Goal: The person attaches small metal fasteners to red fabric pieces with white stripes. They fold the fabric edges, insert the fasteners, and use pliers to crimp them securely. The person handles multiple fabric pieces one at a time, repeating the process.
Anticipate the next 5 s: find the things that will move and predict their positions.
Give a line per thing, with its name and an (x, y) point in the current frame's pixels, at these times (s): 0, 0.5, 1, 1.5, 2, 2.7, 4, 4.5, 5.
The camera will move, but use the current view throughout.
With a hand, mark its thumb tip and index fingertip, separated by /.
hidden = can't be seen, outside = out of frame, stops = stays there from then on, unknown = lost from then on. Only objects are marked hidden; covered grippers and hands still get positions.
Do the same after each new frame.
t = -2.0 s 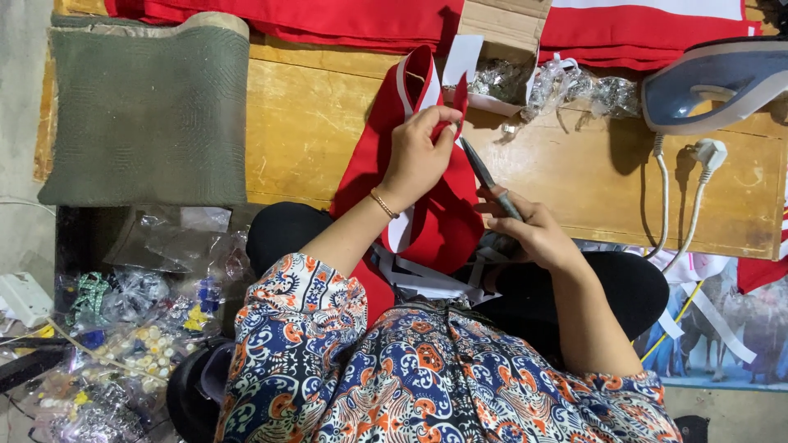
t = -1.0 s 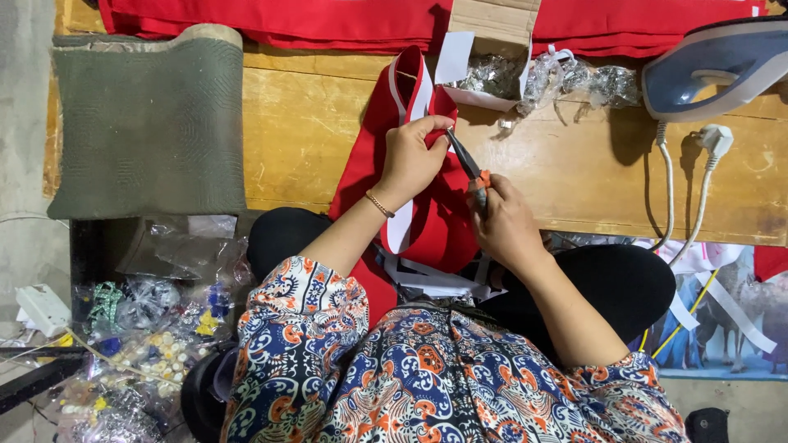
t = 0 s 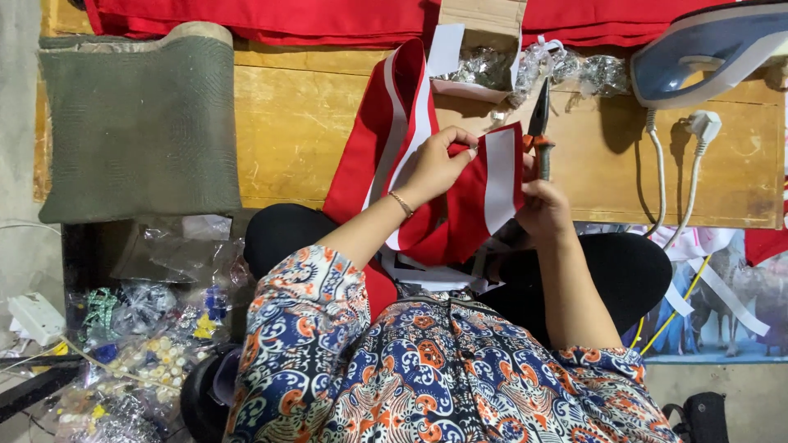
orange-handled needle-nose pliers: (538, 138) (496, 177) (485, 168) (483, 170) (479, 173) (475, 171) (471, 166) (480, 162) (475, 165)
red fabric strip with white stripe: (394, 123) (375, 124) (371, 129) stops
small metal fastener: (474, 146) (459, 146) (456, 147) (455, 148) (452, 146) (448, 147) hidden hidden (460, 146)
left hand: (475, 153)/(477, 142) (454, 149)/(455, 145) (451, 150)/(453, 147) (450, 149)/(452, 146) (450, 151)/(450, 148) (445, 148)/(444, 146) (443, 144)/(444, 146) (434, 141)/(438, 155) (435, 144)/(441, 157)
right hand: (517, 185)/(533, 180) (483, 219)/(502, 186) (479, 206)/(496, 168) (483, 201)/(485, 170) (481, 202)/(482, 172) (487, 200)/(481, 176) (488, 191)/(479, 168) (501, 192)/(488, 160) (497, 187)/(485, 165)

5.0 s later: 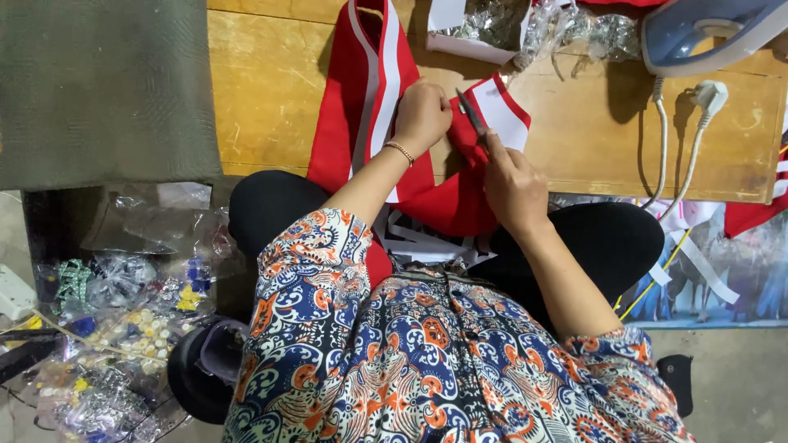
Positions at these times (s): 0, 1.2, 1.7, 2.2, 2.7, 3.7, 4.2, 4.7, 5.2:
orange-handled needle-nose pliers: (481, 133) (482, 128) (483, 135) (586, 123) (576, 114) (561, 123) stops
red fabric strip with white stripe: (367, 92) (368, 92) (366, 94) (372, 92) (383, 109) (459, 122) (382, 21) outside outside
small metal fastener: (463, 108) (463, 108) (463, 108) (463, 108) (463, 108) outside outside outside outside
left hand: (435, 108)/(441, 123) (444, 113)/(445, 115) (443, 114)/(442, 116) (443, 104)/(444, 111) (459, 199)/(467, 182) (441, 154)/(443, 143) (225, 41)/(228, 24) unknown
right hand: (503, 157)/(492, 133) (487, 166)/(495, 131) (488, 172)/(490, 137) (583, 151)/(602, 113) (576, 138)/(596, 106) outside outside outside outside

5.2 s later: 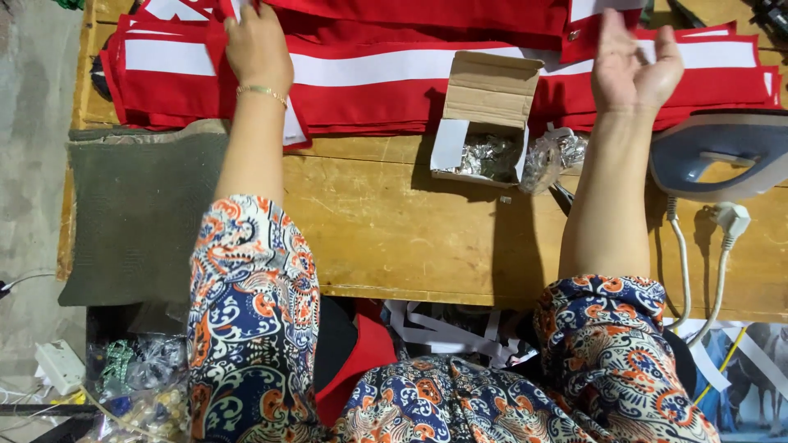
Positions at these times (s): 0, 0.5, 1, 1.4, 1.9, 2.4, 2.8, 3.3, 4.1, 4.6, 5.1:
red fabric strip with white stripe: (369, 15) (254, 107) stops
red fabric strip with white stripe: (406, 74) (406, 74) (406, 74) (417, 76) (459, 54) (446, 101) (480, 66) (384, 139) (307, 230) (308, 249) (313, 229)
small metal fastener: (574, 34) (557, 29) (557, 29) (557, 29) (557, 29) (557, 29) (557, 29) (557, 29) hidden hidden hidden
left hand: (264, 47)/(263, 17) (371, 37)/(374, 19) (410, 69)/(397, 34) (410, 65)/(411, 35) outside/(360, 0) (376, 68)/(387, 68) (541, 124)/(543, 63) (470, 27)/(478, 23) (451, 230)/(453, 222) (446, 234)/(461, 215) (464, 232)/(473, 225)
right hand: (658, 28)/(621, 13) (459, 264)/(447, 243) (443, 269)/(435, 253) (443, 269)/(437, 255) (447, 273)/(441, 256) (451, 260)/(446, 245) (455, 263)/(452, 257) (513, 221)/(518, 207) (614, 176)/(619, 172) (627, 173)/(627, 175) (486, 230)/(488, 222)

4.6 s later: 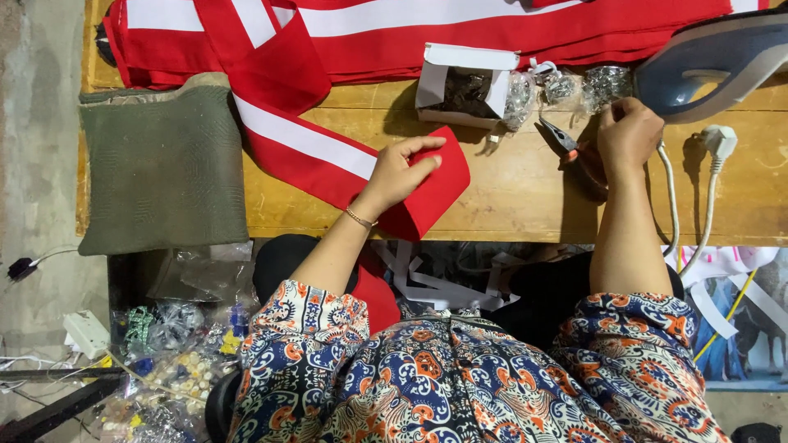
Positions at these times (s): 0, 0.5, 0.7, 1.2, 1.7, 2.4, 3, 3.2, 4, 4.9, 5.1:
red fabric strip with white stripe: (293, 141) (302, 135) (301, 137) (303, 137) (304, 138) (303, 136) (305, 132) stops
small metal fastener: hidden (464, 156) (448, 156) (458, 158) (458, 159) (462, 158) (452, 172) stops
left hand: (431, 160)/(445, 143) (449, 160)/(458, 155) (444, 150)/(451, 146) (456, 157)/(457, 151) (453, 162)/(459, 151) (440, 161)/(442, 153) (441, 169)/(439, 166) (444, 171)/(442, 167) (441, 174)/(442, 166) stops
right hand: (611, 106)/(613, 109) (470, 158)/(472, 151) (453, 162)/(453, 153) (455, 163)/(453, 161) (461, 163)/(459, 157) (459, 157)/(460, 156) (454, 173)/(455, 172) stops

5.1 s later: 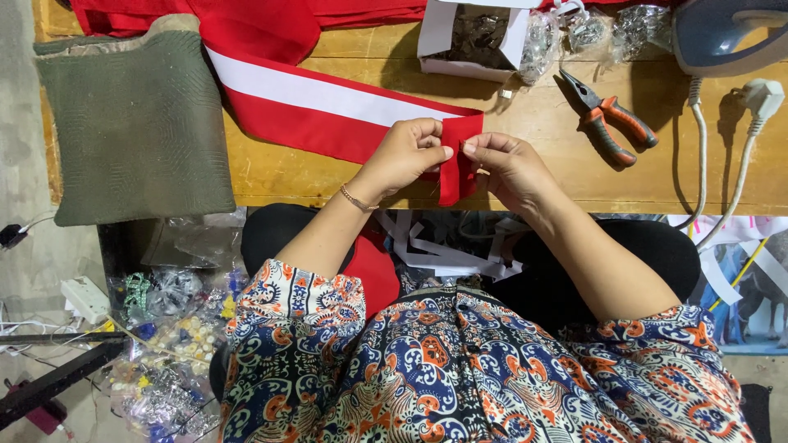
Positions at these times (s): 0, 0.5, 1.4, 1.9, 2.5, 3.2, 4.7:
small metal fastener: (464, 145) (459, 145) (456, 144) (452, 144) (451, 141) (439, 135) (422, 144)
left hand: (445, 152)/(450, 142) (446, 142)/(448, 140) (443, 134)/(444, 142) (450, 139)/(445, 140) (447, 138)/(447, 136) (438, 133)/(436, 133) (416, 143)/(413, 140)
right hand: (463, 148)/(463, 148) (455, 146)/(459, 146) (453, 146)/(456, 145) (447, 144)/(451, 145) (449, 140)/(453, 140) (438, 137)/(443, 134) (426, 145)/(428, 144)

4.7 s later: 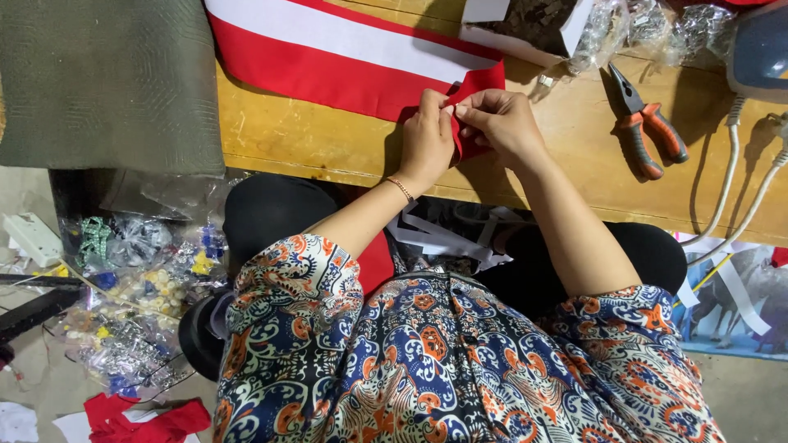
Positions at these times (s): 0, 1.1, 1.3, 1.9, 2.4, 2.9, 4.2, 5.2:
red fabric strip with white stripe: (314, 47) (316, 43) (315, 45) (322, 43) (327, 52) (317, 57) (323, 73) (326, 78)
small metal fastener: (454, 110) (456, 104) (454, 105) (456, 99) (461, 108) (490, 117) (525, 138) (530, 141)
left hand: (447, 108)/(445, 104) (445, 92)/(442, 95) (443, 90)/(441, 93) (450, 88)/(448, 93) (453, 91)/(451, 98) (491, 94)/(481, 109) (516, 143)/(521, 128) (516, 137)/(521, 130)
right hand: (459, 112)/(460, 111) (460, 106)/(461, 107) (459, 105)/(459, 108) (461, 95)/(470, 108) (467, 103)/(476, 113) (501, 111)/(506, 108) (522, 136)/(526, 118) (536, 140)/(538, 140)

